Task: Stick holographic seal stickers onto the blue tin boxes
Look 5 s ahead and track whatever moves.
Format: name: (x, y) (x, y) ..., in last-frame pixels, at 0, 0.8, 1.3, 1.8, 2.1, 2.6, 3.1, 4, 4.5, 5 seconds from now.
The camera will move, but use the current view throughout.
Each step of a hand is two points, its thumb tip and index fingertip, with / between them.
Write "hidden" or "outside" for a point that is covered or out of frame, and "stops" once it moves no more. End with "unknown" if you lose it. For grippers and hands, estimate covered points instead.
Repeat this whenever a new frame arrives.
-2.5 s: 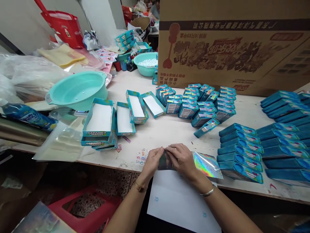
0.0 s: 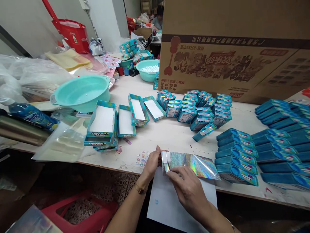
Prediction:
holographic sticker sheet with white backing: (183, 184) (183, 177) stops
holographic seal sticker: (167, 166) (251, 189) (267, 199) (255, 177) (254, 178) (242, 170) (237, 170) (238, 160) (234, 162) (237, 163)
left hand: (160, 144)/(170, 154) (197, 172)/(183, 149) outside (246, 179)/(209, 143) (248, 173)/(215, 141) (231, 163)/(229, 138) (226, 164)/(217, 141) (235, 151)/(235, 159) (229, 154)/(224, 153) (171, 143)/(161, 134)
right hand: (175, 177)/(167, 175) (267, 191)/(261, 179) (287, 189)/(282, 188) (287, 185)/(282, 187) (272, 182)/(267, 186) (254, 174)/(252, 178) (254, 174)/(265, 171) (250, 160)/(246, 165) (250, 163)/(252, 159) (249, 161)/(254, 150)

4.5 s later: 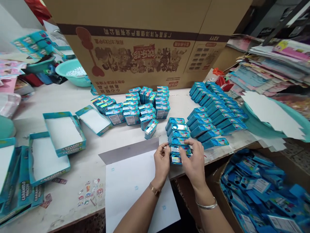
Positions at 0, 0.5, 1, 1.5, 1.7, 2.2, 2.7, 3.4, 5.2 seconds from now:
holographic sticker sheet with white backing: (137, 183) (137, 183) (138, 191) (140, 193) (140, 192) (136, 197) (126, 193) (123, 173) hidden
holographic seal sticker: hidden hidden hidden hidden hidden (117, 175) (114, 170) (175, 148) hidden
left hand: (170, 144)/(169, 143) (105, 164)/(95, 156) (115, 170)/(130, 169) (129, 175)/(132, 166) (131, 176)/(136, 166) (131, 179)/(136, 167) (122, 174)/(125, 167) (167, 143)/(166, 152) unknown
right hand: (183, 147)/(184, 142) (176, 151)/(177, 139) (131, 172)/(133, 172) (121, 163)/(117, 164) (122, 166)/(116, 170) (118, 172)/(114, 171) (123, 168)/(122, 172) (185, 143)/(185, 148) unknown

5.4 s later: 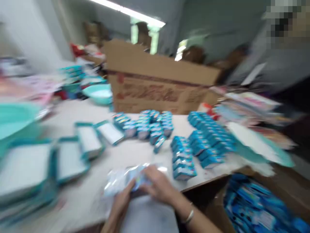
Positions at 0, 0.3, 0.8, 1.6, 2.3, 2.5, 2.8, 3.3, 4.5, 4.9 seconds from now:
holographic sticker sheet with white backing: (140, 197) (143, 202) (144, 199) (143, 198) (144, 198) (142, 199) (142, 198) (141, 197) (142, 177) (142, 177)
holographic seal sticker: hidden hidden hidden (130, 174) (141, 163) (124, 151) (123, 156) (155, 137) (189, 129) (188, 133)
holographic seal sticker: hidden hidden hidden hidden hidden hidden (130, 176) (149, 156) (182, 145) (181, 146)
right hand: (136, 189)/(138, 181) (137, 172)/(132, 168) (132, 171)/(129, 171) (135, 171)/(132, 174) (146, 163)/(141, 159) (133, 168)/(125, 153) (135, 172)/(124, 160) (156, 155)/(155, 137) (188, 142)/(191, 132) (188, 144)/(190, 133)

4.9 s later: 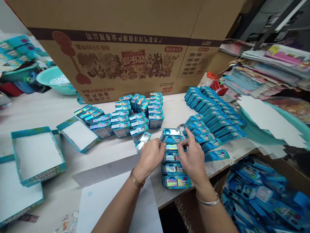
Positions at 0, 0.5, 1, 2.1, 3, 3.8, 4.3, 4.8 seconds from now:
holographic sticker sheet with white backing: (116, 197) (116, 197) (116, 197) (116, 197) outside (119, 227) (114, 222) (114, 223)
holographic seal sticker: (182, 127) (181, 125) (176, 129) (170, 138) hidden hidden hidden hidden
left hand: (163, 143)/(162, 150) (164, 145)/(164, 146) (161, 127)/(167, 127) (163, 137)/(164, 143) (103, 197)/(124, 181) (117, 201)/(118, 186) unknown
right hand: (180, 144)/(184, 128) (179, 144)/(182, 128) (191, 141)/(186, 133) (176, 136)/(175, 138) (127, 182)/(124, 184) (116, 186)/(112, 187) (114, 187)/(108, 185) (116, 186)/(115, 184)

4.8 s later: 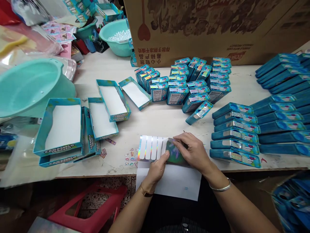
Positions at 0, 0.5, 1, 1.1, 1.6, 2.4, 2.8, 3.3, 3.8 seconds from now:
holographic sticker sheet with white backing: (169, 166) (169, 165) (169, 166) (169, 166) (170, 166) (176, 149) stops
holographic seal sticker: (168, 142) (170, 141) (165, 119) (164, 124) (212, 112) (299, 71) (270, 77) (263, 82) hidden
holographic seal sticker: hidden hidden hidden (169, 147) (193, 141) (258, 103) (241, 104) (234, 106) (240, 106)
right hand: (174, 141)/(171, 140) (180, 147)/(175, 148) (173, 142)/(167, 124) (173, 143)/(167, 126) (205, 142)/(220, 115) (273, 103)/(301, 76) (254, 103)/(272, 82) (249, 106)/(262, 83) (266, 139)/(284, 126)

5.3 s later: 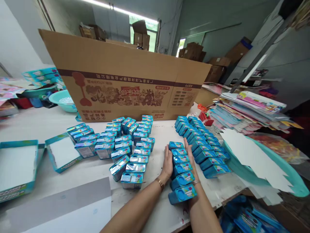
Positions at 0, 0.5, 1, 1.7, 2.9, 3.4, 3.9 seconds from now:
holographic sticker sheet with white backing: (63, 217) (63, 217) (63, 217) (63, 217) (63, 217) (63, 217) outside
row of blue tin boxes: (181, 172) (170, 193) (171, 190) stops
holographic seal sticker: hidden hidden hidden outside (167, 225) (161, 228) (154, 231)
left hand: (170, 148)/(168, 144) (154, 162)/(161, 159) (155, 182)/(158, 170) (140, 211)/(169, 222) (161, 216)/(157, 219) outside/(98, 229) outside

